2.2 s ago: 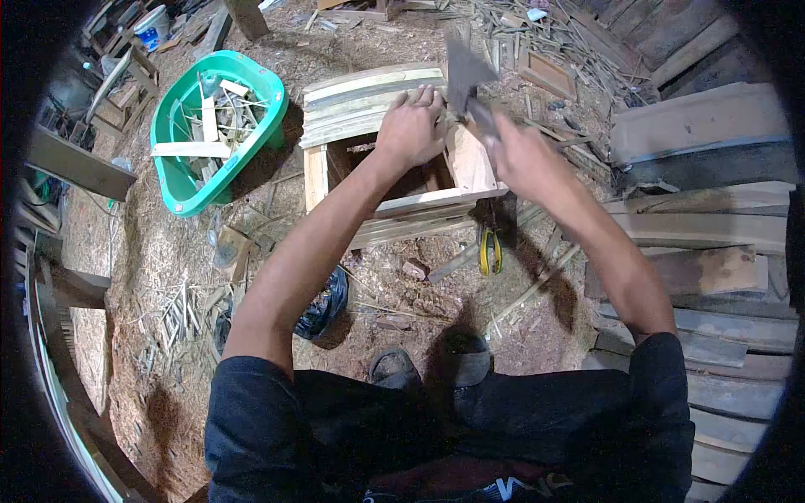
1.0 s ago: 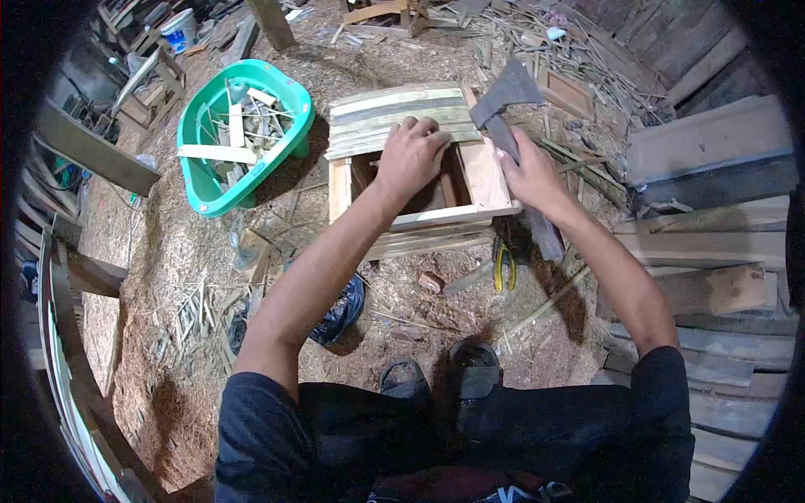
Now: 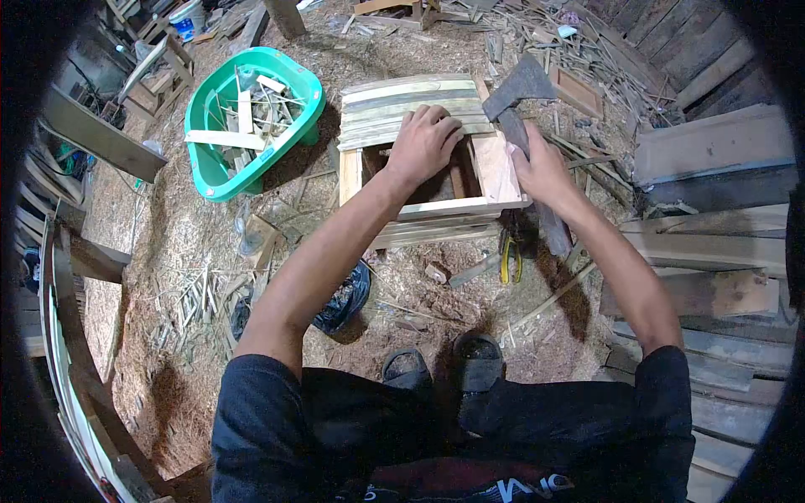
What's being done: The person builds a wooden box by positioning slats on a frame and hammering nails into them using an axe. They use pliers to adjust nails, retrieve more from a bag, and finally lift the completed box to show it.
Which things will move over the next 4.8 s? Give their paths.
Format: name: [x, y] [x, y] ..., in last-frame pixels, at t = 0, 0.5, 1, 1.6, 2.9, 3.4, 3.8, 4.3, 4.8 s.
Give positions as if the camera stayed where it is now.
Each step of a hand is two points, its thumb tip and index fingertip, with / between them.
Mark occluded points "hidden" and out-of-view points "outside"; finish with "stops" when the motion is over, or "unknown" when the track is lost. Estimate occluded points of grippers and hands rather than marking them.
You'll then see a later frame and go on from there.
axe with wooden handle: [514, 131] [520, 127] [522, 122] [523, 121] [518, 136] [529, 115] [491, 142] [500, 141] [523, 129]
right hand: [514, 148]/[521, 124] [519, 142]/[524, 120] [528, 144]/[530, 114] [529, 147]/[532, 117] [528, 164]/[530, 135] [532, 138]/[536, 104] [514, 174]/[505, 138] [523, 179]/[513, 136] [537, 163]/[532, 119]

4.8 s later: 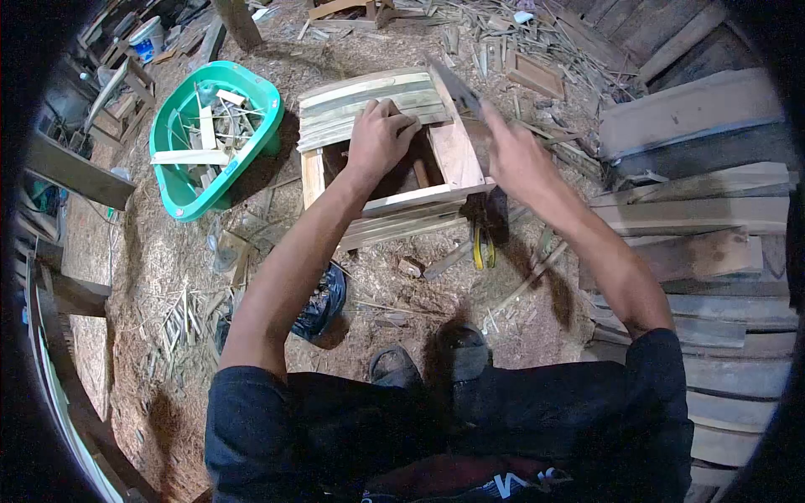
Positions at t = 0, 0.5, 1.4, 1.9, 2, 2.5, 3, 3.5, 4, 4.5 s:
axe with wooden handle: [479, 113] [469, 120] [498, 125] [494, 124] [499, 124] [479, 92] [489, 82] [488, 101] [485, 108] [486, 114]
right hand: [496, 145]/[487, 103] [483, 149]/[475, 110] [483, 122]/[474, 95] [480, 124]/[468, 97] [484, 124]/[473, 94] [480, 104]/[473, 65] [487, 93]/[482, 52] [490, 114]/[484, 73] [487, 115]/[480, 75] [494, 129]/[488, 86]

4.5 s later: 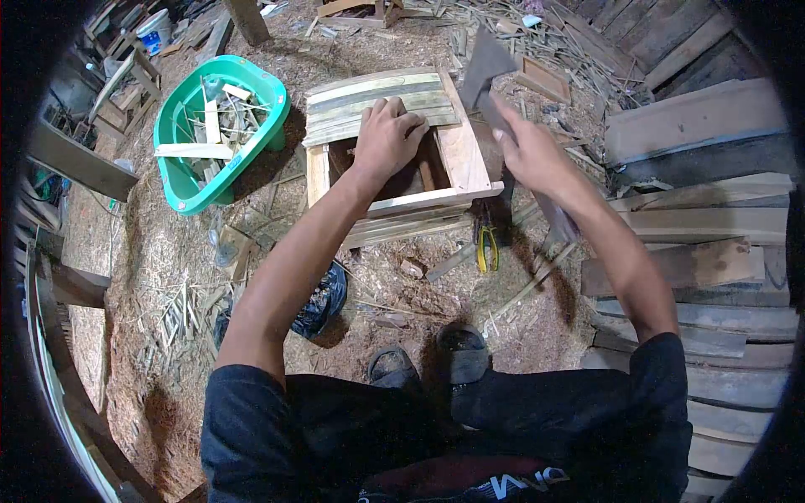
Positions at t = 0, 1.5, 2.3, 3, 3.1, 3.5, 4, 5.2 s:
axe with wooden handle: [494, 116] [478, 130] [477, 276] [462, 286] stops
left hand: [424, 128]/[420, 121] [422, 128]/[421, 120] [436, 308]/[441, 296] [312, 333]/[306, 317] [313, 338]/[304, 320] [306, 349]/[297, 324] [304, 338]/[292, 312] [312, 343]/[307, 322]
right hand: [502, 131]/[498, 88] [490, 150]/[483, 112] [477, 277]/[488, 278] [312, 310]/[307, 307] [310, 304]/[305, 300] [314, 309]/[302, 308] [310, 292]/[298, 289] [294, 304]/[294, 298]

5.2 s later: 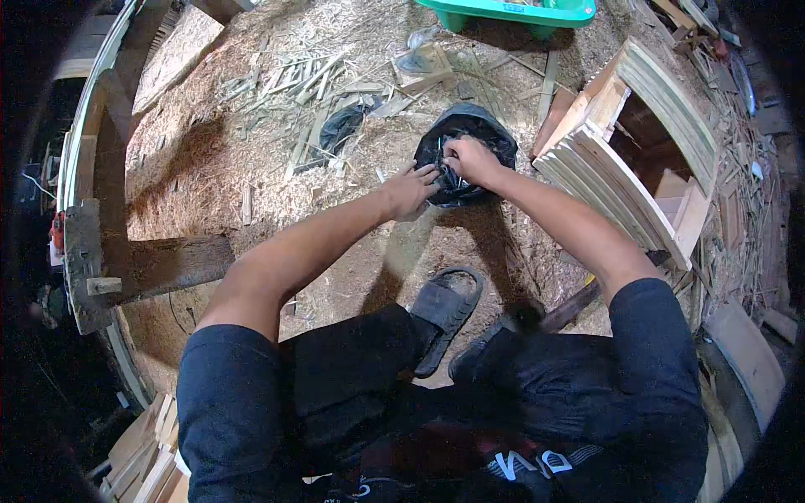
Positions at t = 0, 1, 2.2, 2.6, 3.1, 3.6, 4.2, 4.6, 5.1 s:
axe with wooden handle: [589, 293] [589, 293] [588, 294] [638, 322] [722, 157] [677, 117] [679, 113] [658, 84] [658, 87]
thin wooden slat: [673, 126] [673, 126] [673, 126] [673, 126] [673, 126] [675, 139] [677, 145] [663, 134] [656, 137]
small metal nail: hidden [541, 122] [591, 279] [637, 275] [609, 52] hidden hidden hidden [619, 53]
left hand: [423, 206]/[436, 185] [533, 122]/[535, 126] [591, 280]/[591, 276] [636, 281]/[634, 278] [610, 47]/[611, 49] [623, 89]/[630, 81] [615, 97]/[628, 75] [615, 96]/[629, 74] [621, 51]/[618, 50]
right hand: [445, 161]/[449, 157] [556, 122]/[547, 116] [589, 297]/[589, 296] [636, 321]/[637, 318] [703, 146]/[703, 143] [660, 129]/[677, 125] [667, 121]/[683, 121] [646, 102]/[668, 98] [644, 96]/[666, 98]

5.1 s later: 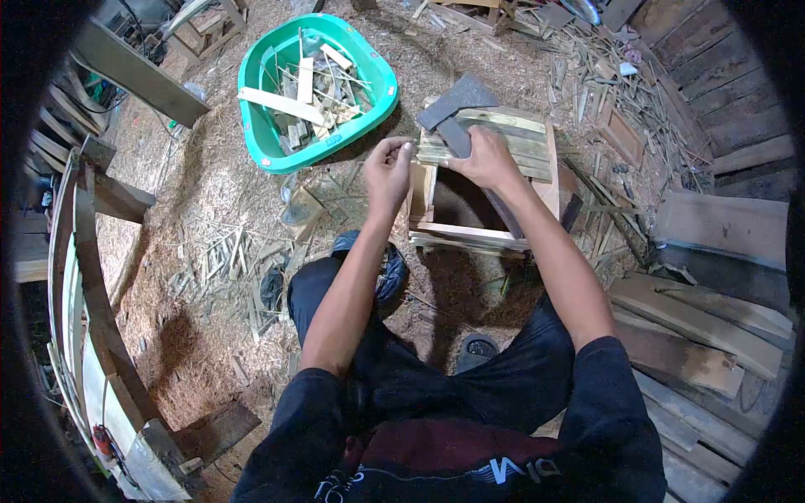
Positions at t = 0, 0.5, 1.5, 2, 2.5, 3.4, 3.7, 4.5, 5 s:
small metal nail: [410, 146] [425, 152] [428, 154] [428, 157] [427, 157] [427, 157] [428, 156] hidden hidden
left hand: [410, 145]/[409, 143] [424, 155]/[422, 149] [427, 155]/[422, 150] [428, 160]/[422, 154] [428, 161]/[422, 154] [427, 162]/[420, 154] [429, 161]/[422, 155] [418, 149]/[431, 147] [422, 146]/[430, 151]
right hand: [447, 162]/[471, 141] [447, 160]/[469, 139] [447, 162]/[469, 140] [444, 158]/[467, 141] [461, 173]/[471, 141] [466, 164]/[475, 140] [472, 169]/[480, 144] [465, 163]/[481, 143] [462, 159]/[477, 140]

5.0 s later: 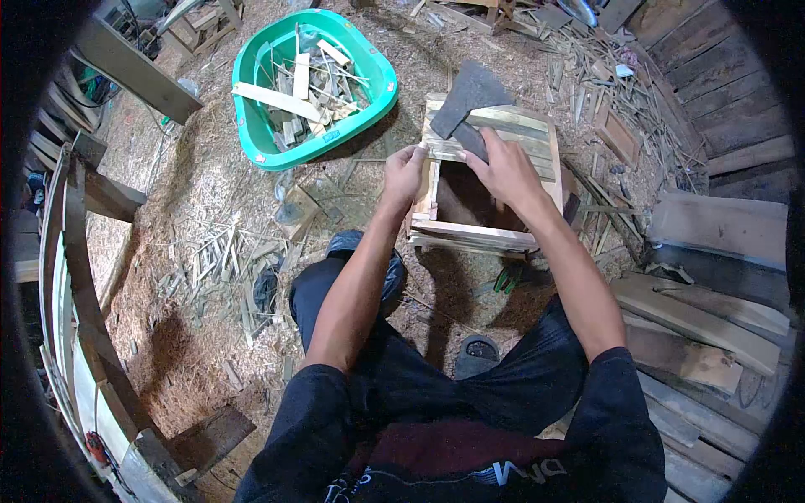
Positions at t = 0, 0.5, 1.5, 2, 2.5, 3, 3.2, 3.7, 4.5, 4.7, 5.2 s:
axe with wooden handle: [472, 136] [463, 139] [465, 142] [462, 140] [465, 138] [477, 168] [486, 166] [473, 166] [462, 145] [452, 161] [469, 151]
left hand: [425, 143]/[432, 148] [425, 144]/[433, 150] [424, 149]/[430, 154] [426, 145]/[433, 147] [425, 148]/[430, 156] [430, 148]/[422, 137] [428, 155]/[426, 149] [408, 185]/[416, 153] [404, 185]/[420, 144] [405, 185]/[421, 144] [419, 168]/[424, 151]
right hand: [467, 156]/[483, 137] [464, 157]/[475, 140] [467, 162]/[475, 145] [461, 157]/[472, 142] [464, 156]/[475, 140] [464, 176]/[472, 169] [477, 171]/[491, 161] [468, 179]/[479, 167] [462, 167]/[468, 143] [459, 180]/[464, 163] [467, 165]/[475, 154]

